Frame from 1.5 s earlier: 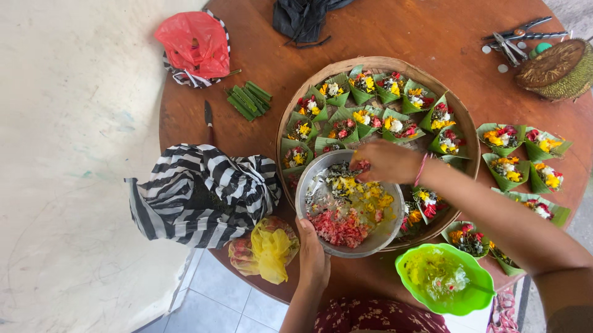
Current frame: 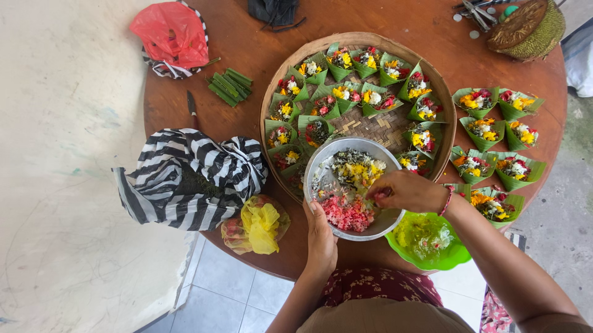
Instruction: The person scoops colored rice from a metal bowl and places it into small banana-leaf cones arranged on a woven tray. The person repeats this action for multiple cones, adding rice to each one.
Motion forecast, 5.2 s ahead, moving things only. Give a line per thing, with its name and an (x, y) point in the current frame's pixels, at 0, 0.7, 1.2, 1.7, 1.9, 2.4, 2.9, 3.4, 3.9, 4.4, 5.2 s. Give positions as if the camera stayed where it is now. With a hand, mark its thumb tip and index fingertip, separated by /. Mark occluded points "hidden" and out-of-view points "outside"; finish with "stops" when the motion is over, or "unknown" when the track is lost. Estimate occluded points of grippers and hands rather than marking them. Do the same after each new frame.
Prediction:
metal bowl of colored rice: (355, 189) (357, 186) (357, 185) (357, 183) (357, 182) (357, 181) (341, 172) (332, 170) (337, 172) (355, 174) (411, 200)
pinch of pink rice: hidden hidden hidden hidden hidden (360, 202) (386, 106) (379, 108) (382, 105) (386, 102) (386, 102)
left hand: (311, 204)/(314, 186) (313, 203)/(316, 183) (312, 201)/(316, 184) (311, 199)/(317, 182) (315, 198)/(317, 182) (312, 195)/(315, 181) (295, 187)/(303, 175) (288, 188)/(295, 176) (292, 190)/(300, 178) (308, 191)/(311, 176) (357, 208)/(358, 188)
right hand: (380, 205)/(369, 197) (368, 212)/(355, 199) (377, 192)/(360, 186) (360, 212)/(351, 192) (363, 213)/(346, 197) (355, 197)/(346, 190) (396, 104)/(389, 100) (385, 107)/(379, 106) (383, 107)/(380, 100) (355, 182)/(344, 170) (406, 236)/(383, 213)

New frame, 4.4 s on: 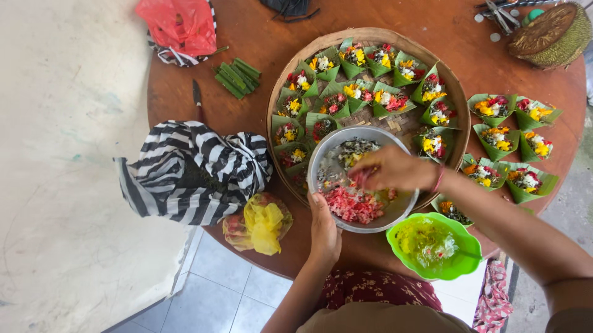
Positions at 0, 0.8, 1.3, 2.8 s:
metal bowl of colored rice: (363, 179) (422, 210) (455, 205) (395, 145)
left hand: (314, 196)/(317, 179) (366, 216)/(366, 194) (398, 207)/(393, 188) (349, 157)/(352, 146)
right hand: (363, 188)/(352, 174) (414, 246)/(391, 221) (447, 222)/(433, 205) (488, 119)/(491, 105)

